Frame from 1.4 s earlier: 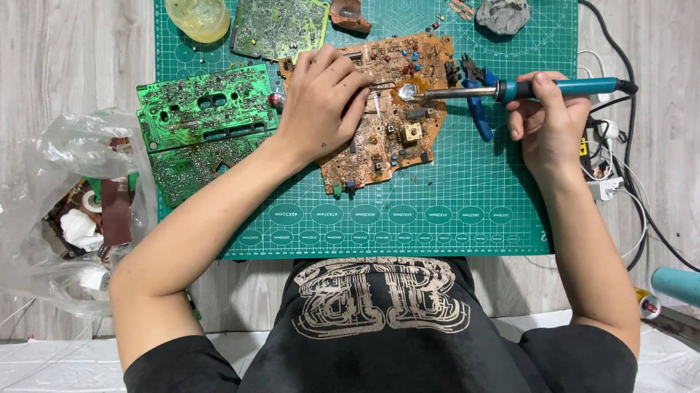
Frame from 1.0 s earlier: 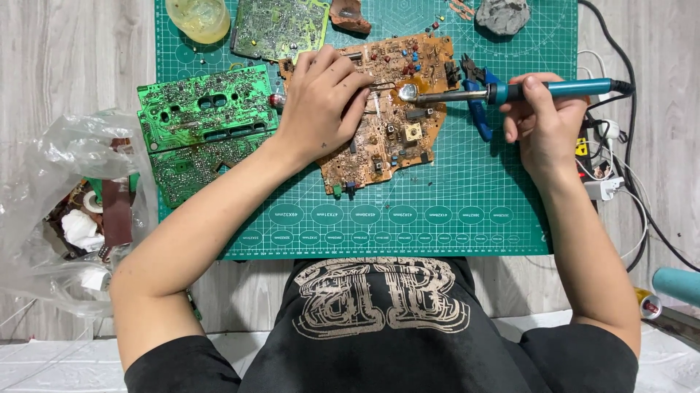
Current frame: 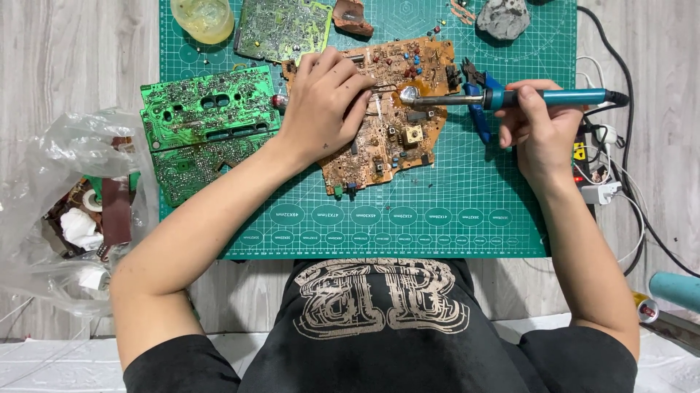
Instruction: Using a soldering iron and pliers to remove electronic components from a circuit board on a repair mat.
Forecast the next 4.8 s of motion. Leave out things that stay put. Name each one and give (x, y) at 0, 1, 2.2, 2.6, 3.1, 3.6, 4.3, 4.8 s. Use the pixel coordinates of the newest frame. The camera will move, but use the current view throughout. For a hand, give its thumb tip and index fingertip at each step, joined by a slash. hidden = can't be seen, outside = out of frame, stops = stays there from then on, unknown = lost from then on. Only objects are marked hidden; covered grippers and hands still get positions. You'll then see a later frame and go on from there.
teal soldering iron: (505, 98) (506, 98) (511, 94) (506, 96) (512, 99) (514, 105) (518, 104) (521, 102)
right hand: (524, 89)/(513, 90) (526, 89)/(515, 88) (531, 84)/(521, 83) (523, 90)/(517, 85) (529, 92)/(523, 89) (533, 94)/(525, 96) (539, 95)/(533, 96) (541, 92)/(533, 93)

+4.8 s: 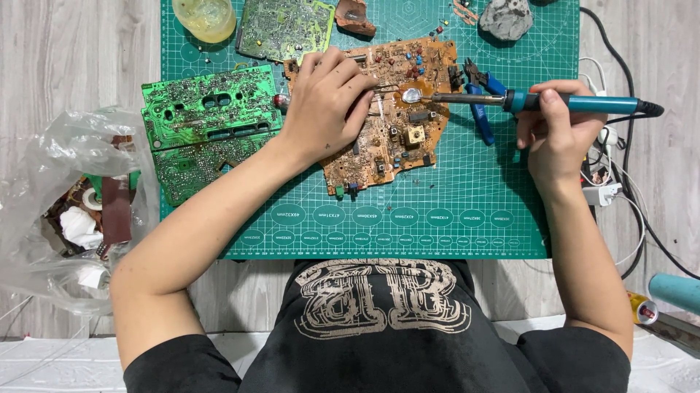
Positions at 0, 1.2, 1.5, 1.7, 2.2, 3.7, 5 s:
teal soldering iron: (526, 102) (526, 103) (516, 103) (521, 103) (519, 104) (508, 108) (513, 107)
right hand: (547, 91)/(539, 93) (547, 93)/(540, 93) (534, 95)/(528, 94) (541, 93)/(534, 93) (538, 98)/(534, 96) (516, 107)/(518, 98) (527, 103)/(526, 95)

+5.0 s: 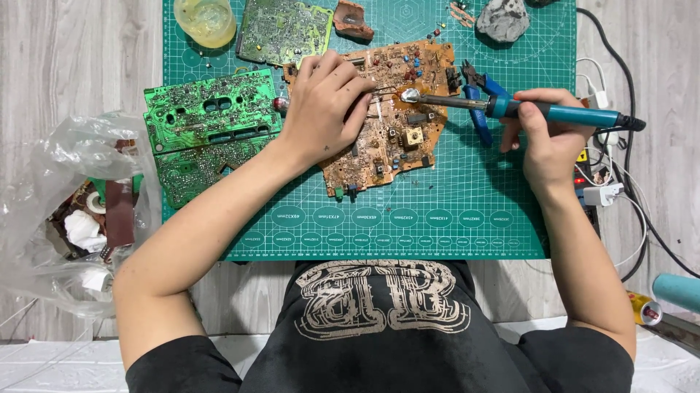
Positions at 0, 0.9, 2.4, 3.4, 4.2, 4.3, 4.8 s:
right hand: (523, 106)/(522, 98) (529, 101)/(528, 94) (531, 102)/(530, 96) (542, 98)/(538, 95) stops

